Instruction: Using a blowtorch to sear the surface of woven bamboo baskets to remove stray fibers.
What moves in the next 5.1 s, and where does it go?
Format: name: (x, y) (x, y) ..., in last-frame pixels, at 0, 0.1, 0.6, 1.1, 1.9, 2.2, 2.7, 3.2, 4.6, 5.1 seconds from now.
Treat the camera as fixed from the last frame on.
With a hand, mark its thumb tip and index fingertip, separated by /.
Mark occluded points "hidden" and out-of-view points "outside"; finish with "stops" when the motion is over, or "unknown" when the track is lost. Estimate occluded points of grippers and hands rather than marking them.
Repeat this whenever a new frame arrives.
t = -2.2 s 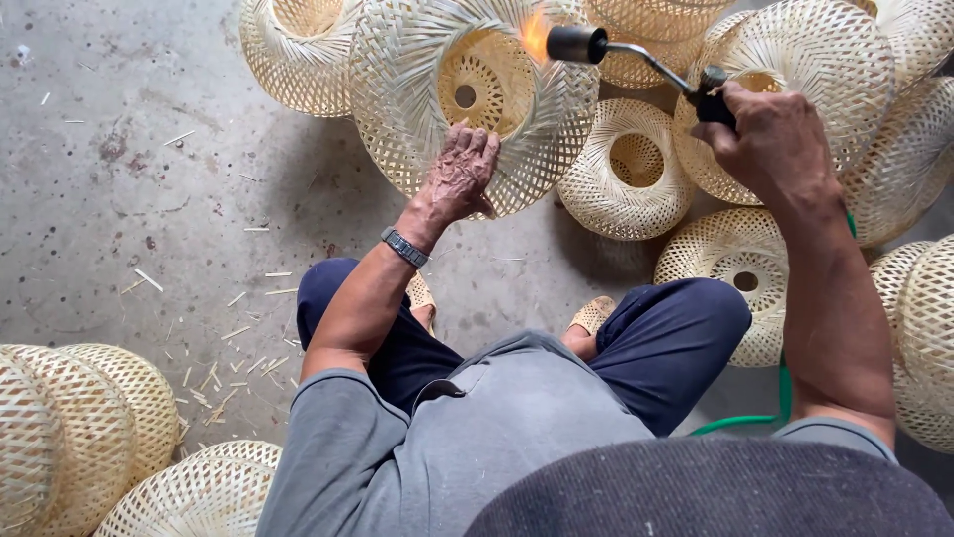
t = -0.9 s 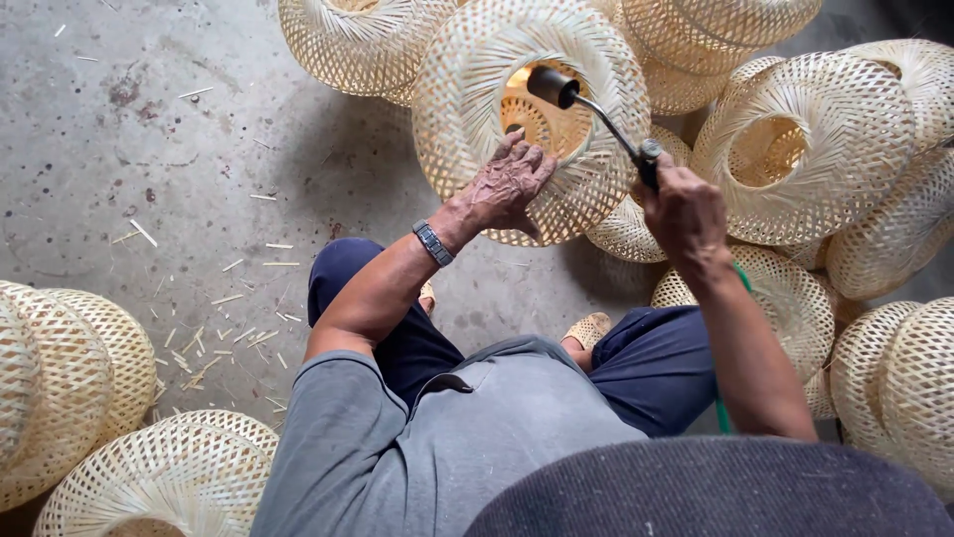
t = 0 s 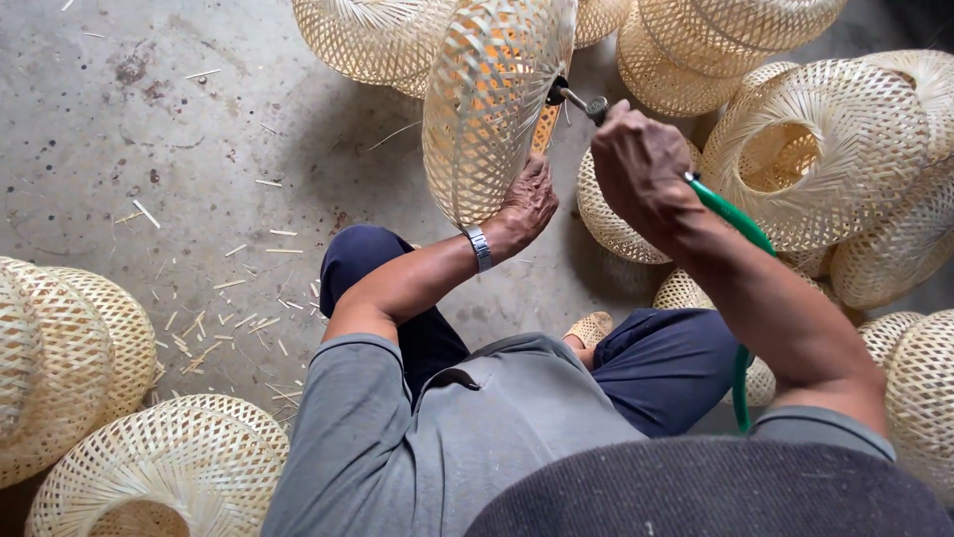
round woven bamboo basket: (496, 101) (505, 100) (567, 81) (583, 84) (582, 79) (582, 77) (617, 87) (636, 94) (574, 108) (550, 160)
gas blowtorch with green hose: (584, 106) (584, 96) (611, 136) (622, 131) (641, 110) (638, 97) (627, 150) (644, 131) (610, 145) (610, 149)
left hand: (543, 195)/(536, 179) (541, 195)/(534, 179) (538, 164)/(532, 162) (540, 160)/(533, 153) (546, 163)/(538, 158) (545, 161)/(540, 154) (546, 170)/(542, 163) (554, 170)/(547, 168) (560, 203)/(557, 179) (559, 231)/(568, 194)
right hand: (624, 131)/(639, 106) (632, 118)/(642, 102) (655, 137)/(657, 135) (660, 157)/(674, 174) (673, 160)/(693, 119) (666, 155)/(686, 109) (654, 190)/(673, 184) (658, 179)/(667, 170) (627, 202)/(640, 185) (620, 197)/(641, 159)

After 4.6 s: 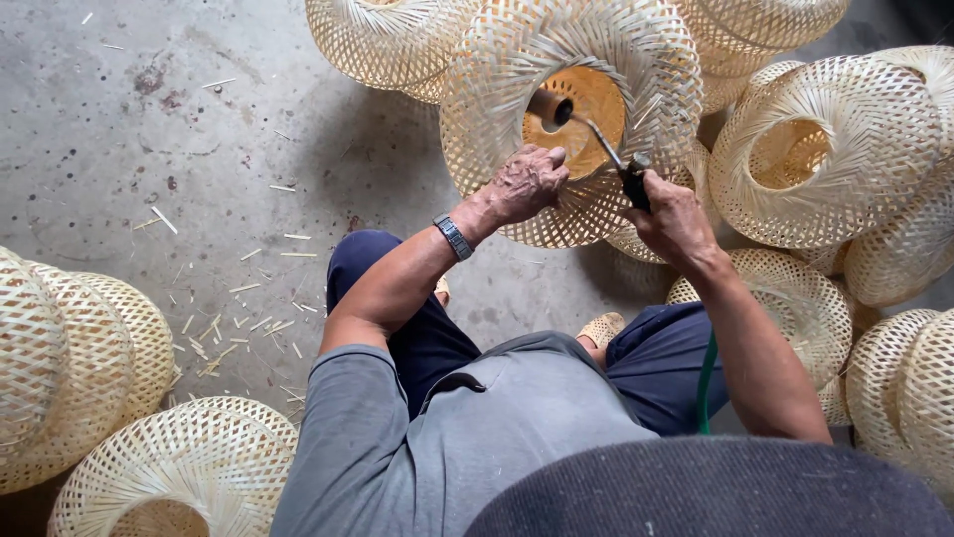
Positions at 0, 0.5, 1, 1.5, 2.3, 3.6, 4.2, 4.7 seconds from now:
round woven bamboo basket: (571, 113) (548, 165) (521, 160) (495, 120) (512, 100) (549, 73) (590, 77) (614, 83)
gas blowtorch with green hose: (608, 149) (608, 153) (595, 155) (567, 127) (585, 110) (611, 133) (618, 159) (619, 132)
left hand: (559, 208)/(555, 184) (558, 236)/(567, 199) (577, 245)/(567, 206) (546, 208)/(539, 196) (544, 199)/(536, 191) (543, 168)/(540, 158) (551, 181)/(547, 166) (569, 206)/(557, 196)
right hand: (626, 206)/(639, 189) (619, 201)/(639, 162) (631, 198)/(635, 157) (585, 146)/(600, 149) (625, 138)/(628, 124) (649, 169)/(658, 152) (664, 191)/(668, 172) (640, 183)/(637, 159)

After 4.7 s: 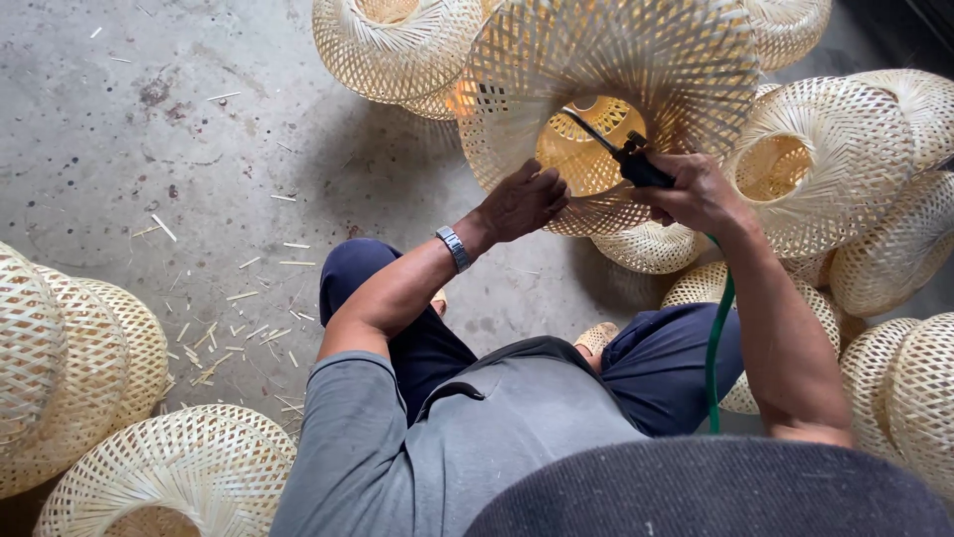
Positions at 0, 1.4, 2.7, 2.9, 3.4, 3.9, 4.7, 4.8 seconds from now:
round woven bamboo basket: (605, 101) (490, 112) (543, 102) (563, 108) (492, 93) (451, 54) (428, 66) (422, 55)
gas blowtorch with green hose: (611, 148) (565, 114) (588, 186) (584, 166) (590, 146) (637, 158) (632, 192) (622, 203)
left hand: (563, 219)/(551, 209) (527, 208)/(519, 197) (539, 207)/(549, 181) (547, 221)/(572, 192) (534, 183)/(545, 152) (513, 140)/(500, 96) (383, 61)/(409, 54) (379, 55)/(403, 45)
right hand: (632, 197)/(629, 174) (590, 144)/(601, 146) (612, 212)/(618, 196) (607, 202)/(595, 170) (611, 206)/(626, 166) (656, 240)/(680, 198) (643, 272)/(657, 237) (646, 275)/(659, 239)

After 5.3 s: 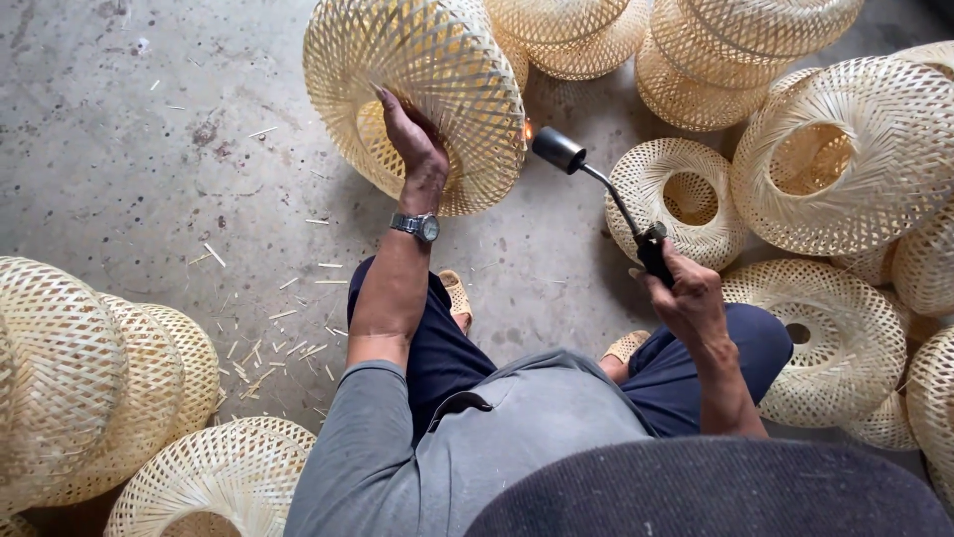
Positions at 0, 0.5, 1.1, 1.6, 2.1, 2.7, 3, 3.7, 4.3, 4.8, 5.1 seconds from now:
round woven bamboo basket: (414, 101) (415, 107) (430, 139) (452, 133) (427, 98) (430, 94) (424, 94) (401, 84) (397, 71) (393, 69) (397, 88)
gas blowtorch with green hose: (619, 200) (601, 212) (610, 206) (629, 210) (628, 222) (617, 224) (624, 215) (603, 227) (605, 224) (603, 219) (602, 211)
left hand: (376, 94)/(398, 72) (365, 89)/(384, 70) (384, 100)/(400, 88) (393, 102)/(422, 89) (366, 91)/(390, 74) (356, 84)/(384, 70) (352, 87)/(385, 69) (344, 94)/(372, 74) (342, 98)/(367, 75) (345, 92)/(366, 70) (355, 105)/(372, 82)
right hand: (640, 277)/(653, 244) (633, 279)/(645, 238) (641, 275)/(652, 240) (653, 277)/(668, 243) (654, 294)/(667, 256) (642, 290)/(652, 255) (649, 288)/(660, 256) (642, 291)/(652, 251) (639, 287)/(651, 250) (636, 283)/(645, 247) (631, 280)/(644, 241)

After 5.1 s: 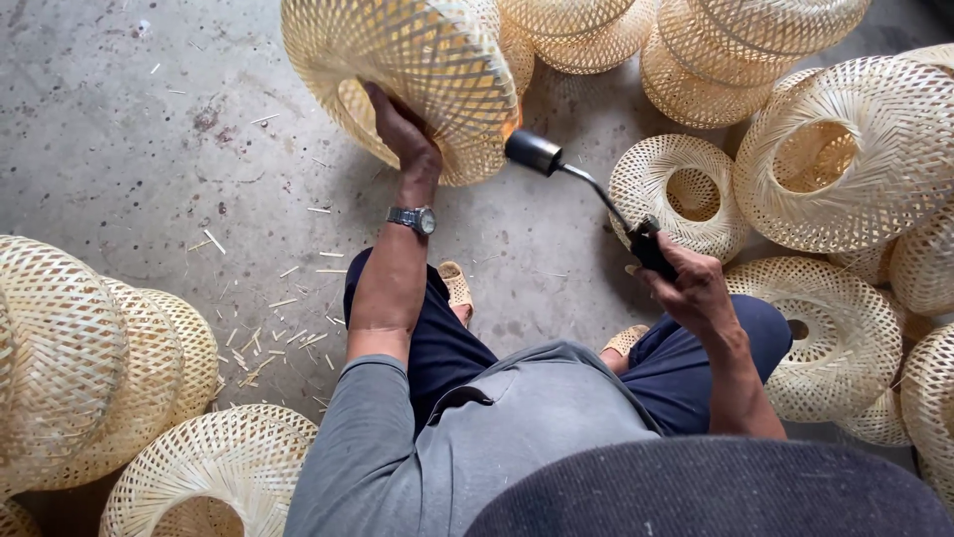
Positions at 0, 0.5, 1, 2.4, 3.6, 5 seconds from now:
round woven bamboo basket: (402, 75) (406, 76) (393, 85) (416, 77) (412, 71) (374, 75)
gas blowtorch with green hose: (608, 201) (616, 190) (601, 205) (613, 186) (616, 183) (598, 198)
left hand: (360, 91)/(377, 68) (361, 88)/(367, 71) (337, 87)/(342, 73) (343, 76)/(381, 62) (324, 88)/(367, 98) (335, 92)/(351, 62)
right hand: (636, 271)/(651, 233) (641, 267)/(651, 227) (635, 270)/(644, 228) (641, 259)/(655, 216) (642, 252)/(655, 209) (628, 263)/(641, 220)

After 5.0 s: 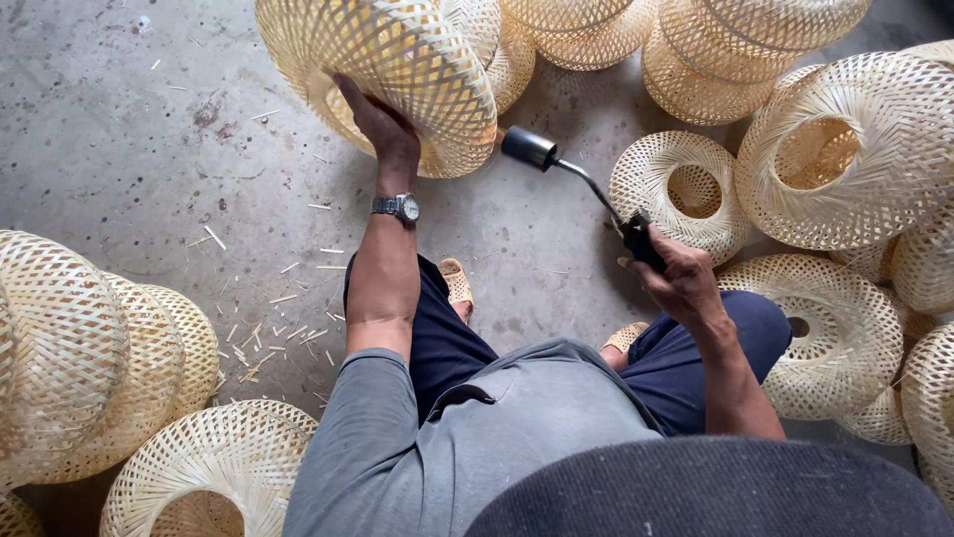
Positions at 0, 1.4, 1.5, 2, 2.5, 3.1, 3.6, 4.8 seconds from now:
round woven bamboo basket: (379, 69) (416, 129) (419, 126) (431, 119) (427, 112) (430, 94) (436, 77) (388, 65)
gas blowtorch with green hose: (602, 197) (602, 194) (612, 180) (589, 173) (620, 200) (624, 193) (625, 190) (606, 177)
left hand: (340, 85)/(356, 55) (367, 97)/(396, 78) (367, 95)/(392, 78) (380, 95)/(432, 96) (365, 88)/(395, 81) (363, 73)/(407, 60) (361, 82)/(409, 75) (346, 89)/(356, 74)
right hand: (631, 263)/(644, 220) (632, 253)/(638, 212) (631, 248)/(641, 212) (615, 236)/(624, 206) (641, 269)/(648, 235) (648, 267)/(653, 228) (652, 265)/(656, 227) (632, 251)/(645, 204)

